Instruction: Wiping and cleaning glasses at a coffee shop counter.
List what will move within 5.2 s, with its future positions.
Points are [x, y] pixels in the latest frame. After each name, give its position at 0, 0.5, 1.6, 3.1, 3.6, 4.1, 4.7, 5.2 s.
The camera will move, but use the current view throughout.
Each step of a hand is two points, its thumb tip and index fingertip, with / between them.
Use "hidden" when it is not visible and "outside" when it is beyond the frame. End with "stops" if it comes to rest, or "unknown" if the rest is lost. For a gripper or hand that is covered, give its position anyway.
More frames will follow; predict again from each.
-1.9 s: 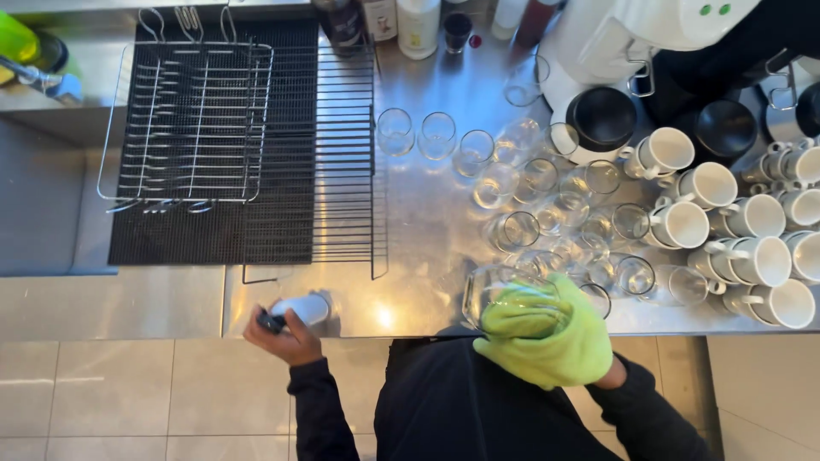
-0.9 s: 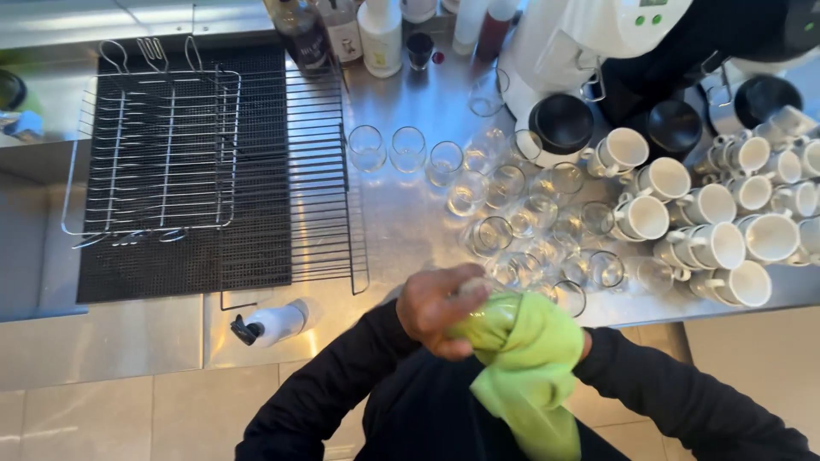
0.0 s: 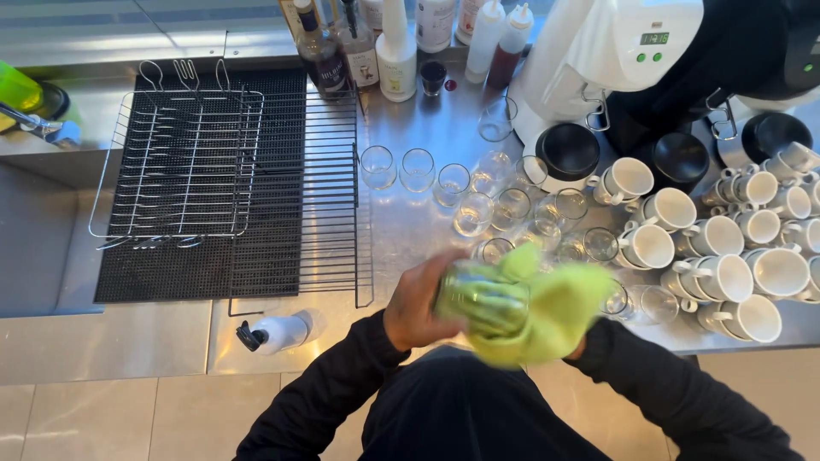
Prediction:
green cleaning cloth: [538, 311] [527, 269] [490, 112] [510, 363] [508, 364] [515, 353] [503, 307] [448, 367]
clear drinking glass: [477, 296] [464, 265] [463, 118] stops
clear drinking glass: [451, 186] [451, 186] [451, 186] [445, 304] [442, 325] [462, 325] [455, 330] [438, 322]
left hand: [465, 331]/[464, 266] [444, 274]/[446, 246] [438, 247]/[428, 235] [438, 338]/[442, 281] [422, 366]/[436, 311] [457, 376]/[445, 295] [466, 364]/[451, 289] [450, 314]/[438, 278]
right hand: [520, 289]/[485, 277] [520, 263]/[492, 248] [470, 138]/[470, 136] [487, 351]/[464, 326] [489, 373]/[465, 343] [502, 319]/[480, 296] [487, 329]/[484, 288] [459, 342]/[437, 315]

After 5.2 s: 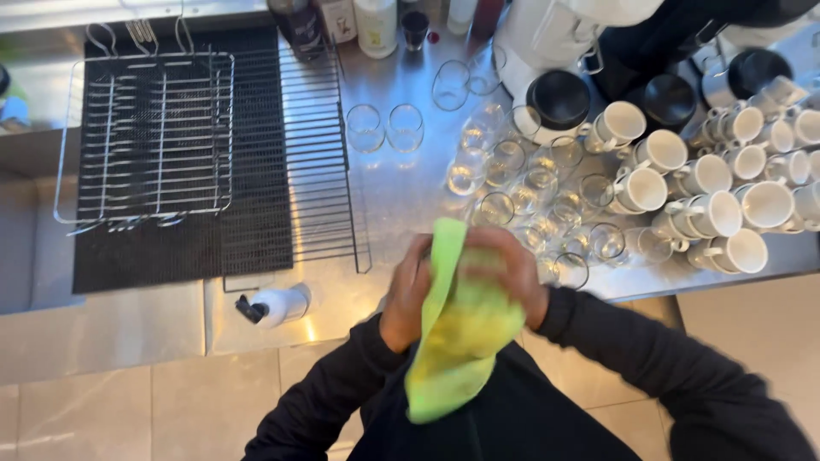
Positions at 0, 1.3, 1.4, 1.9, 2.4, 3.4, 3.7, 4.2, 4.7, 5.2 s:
green cleaning cloth: [459, 327] [489, 243] [495, 210] [468, 100] [456, 116] [477, 291] [485, 233] [485, 252] [479, 276] [463, 231]
clear drinking glass: [448, 282] [458, 214] [451, 178] [443, 105] [444, 120] [434, 117] stops
clear drinking glass: [405, 127] [405, 127] [405, 127] [410, 130] [409, 162] [452, 265] [465, 214] [458, 240] [443, 260] [437, 210]
left hand: [460, 273]/[444, 238] [451, 241]/[425, 187] [454, 221]/[414, 167] [434, 145]/[388, 140] [431, 176]/[386, 164] [422, 278]/[433, 243] [474, 288]/[486, 273] [388, 233]/[413, 221] [403, 270]/[421, 213] [453, 236]/[420, 181]
right hand: [467, 302]/[446, 274] [481, 241]/[466, 218] [489, 208]/[482, 187] [455, 120]/[447, 111] [452, 134]/[451, 126] [477, 311]/[445, 288] [457, 286]/[444, 250] [447, 285]/[447, 247] [504, 240]/[456, 235] [443, 272]/[439, 235]

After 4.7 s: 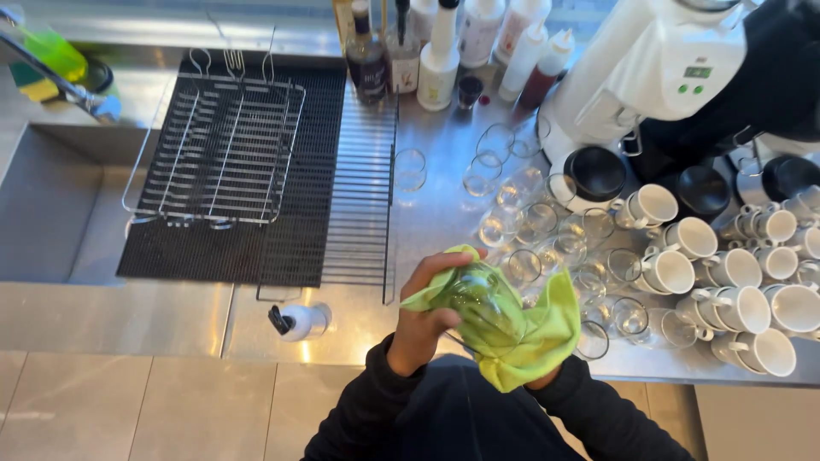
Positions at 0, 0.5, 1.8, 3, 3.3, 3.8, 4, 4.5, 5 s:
green cleaning cloth: [510, 323] [494, 276] [476, 276] [490, 286] [471, 281] [473, 240] [479, 234] [457, 210] [403, 180]
clear drinking glass: [477, 301] [472, 252] [472, 268] [474, 263] [465, 263] [463, 227] [441, 209] [449, 187] [450, 187]
left hand: [445, 306]/[465, 253] [491, 279]/[463, 223] [455, 253]/[457, 235] [493, 282]/[459, 224] [458, 241]/[460, 224] [455, 215]/[458, 195] [417, 207]/[439, 212] [420, 242]/[426, 234] [388, 251]/[404, 242]
right hand: [536, 291]/[487, 279] [465, 313]/[466, 277] [453, 323]/[448, 299] [487, 278]/[462, 268] [455, 312]/[447, 293] [454, 278]/[457, 251] [452, 250]/[451, 229] [448, 202]/[447, 196] [408, 185]/[401, 157]

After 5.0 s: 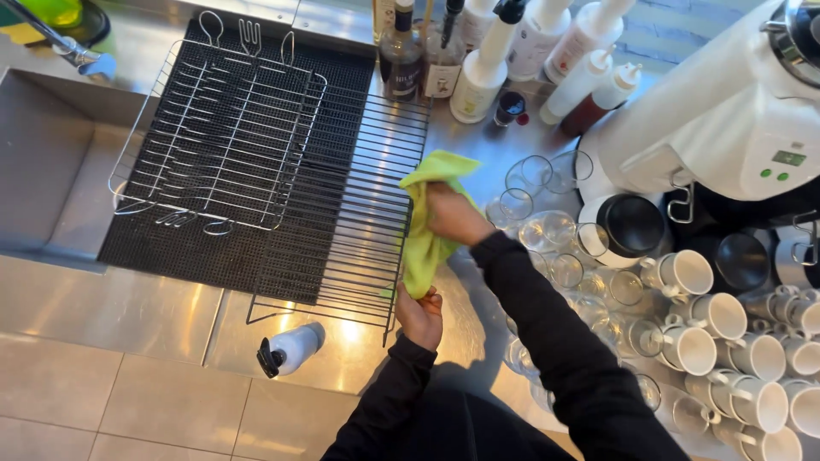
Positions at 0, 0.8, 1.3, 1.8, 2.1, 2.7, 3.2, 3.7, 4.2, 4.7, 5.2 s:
green cleaning cloth: [425, 211] [485, 301] [463, 309] [462, 322] [476, 319] [454, 336] [459, 339] [452, 339] [455, 339] [458, 325] [496, 381]
clear drinking glass: [433, 199] [524, 290] [482, 331] [483, 364] [485, 356] [482, 388] [482, 358] [494, 371] [500, 371] [500, 361] [463, 359]
left hand: [398, 283]/[416, 276] [411, 347]/[433, 288] [464, 372]/[476, 297] [468, 398]/[472, 312] [473, 358]/[470, 310] [480, 428]/[465, 339] [482, 350]/[467, 329] [509, 418]/[495, 341] [493, 410]/[487, 339] [505, 395]/[495, 329] [457, 379]/[432, 324]
right hand: [431, 221]/[427, 188] [500, 305]/[507, 281] [460, 372]/[461, 347] [464, 380]/[466, 343] [458, 401]/[453, 357] [470, 398]/[462, 366] [467, 397]/[465, 358] [476, 400]/[474, 368] [478, 406]/[472, 378] [488, 394]/[482, 369] [484, 413]/[482, 379]

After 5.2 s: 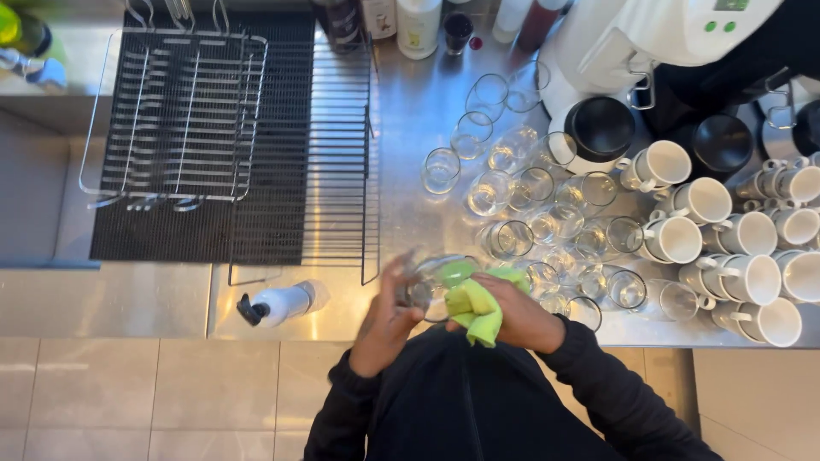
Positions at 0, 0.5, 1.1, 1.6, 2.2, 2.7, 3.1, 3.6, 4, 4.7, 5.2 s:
green cleaning cloth: [477, 302] [421, 259] [444, 265] stops
clear drinking glass: [486, 97] [486, 97] [486, 97] [486, 97] [486, 97] [486, 97] [486, 97] [486, 97] [486, 97] [499, 100] [817, 254]
clear drinking glass: [471, 134] [471, 134] [471, 134] [471, 134] [471, 134] [471, 134] [471, 134] [466, 126] [455, 207] [428, 253] [590, 313]
clear drinking glass: [441, 170] [441, 170] [438, 181] [338, 187] [329, 147] [400, 202] [403, 239] [394, 232] [413, 256] [395, 299] [562, 356]
clear drinking glass: [433, 282] [340, 256] [334, 205] [322, 250] [292, 266] [331, 190] [362, 203] [355, 213] [376, 221] [346, 288] [487, 273]
left hand: [428, 300]/[402, 257] [318, 288]/[327, 230] [333, 243]/[328, 185] [296, 281]/[306, 219] [254, 295]/[296, 237] [307, 227]/[347, 178] [326, 227]/[378, 179] [323, 232]/[383, 181] [369, 220]/[418, 189] [320, 289]/[380, 223] [454, 272]/[549, 266]
right hand: [459, 327]/[453, 297] [451, 286]/[444, 248] [413, 200]/[449, 175] [384, 217]/[417, 168] [344, 186]/[353, 166] [402, 258]/[465, 176] [451, 157]/[496, 149] [444, 134]/[487, 124] [455, 248]/[449, 171] [466, 104]/[471, 93] outside/[797, 245]

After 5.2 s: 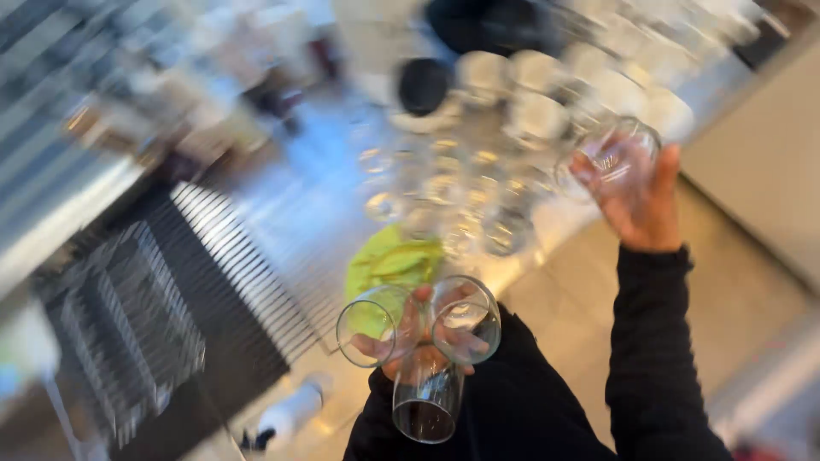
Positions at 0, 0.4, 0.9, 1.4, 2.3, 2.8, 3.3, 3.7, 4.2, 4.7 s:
clear drinking glass: [612, 159] outside outside outside stops
clear drinking glass: [463, 320] [778, 432] outside outside outside outside outside stops
clear drinking glass: [427, 397] [636, 435] outside outside outside outside outside outside outside outside
clear drinking glass: [375, 328] [786, 376] outside outside outside outside outside outside outside outside
left hand: [350, 343]/[423, 290] [612, 418]/outside outside outside outside outside outside outside outside outside
right hand: [666, 166]/[605, 150] outside outside outside outside outside outside outside outside outside

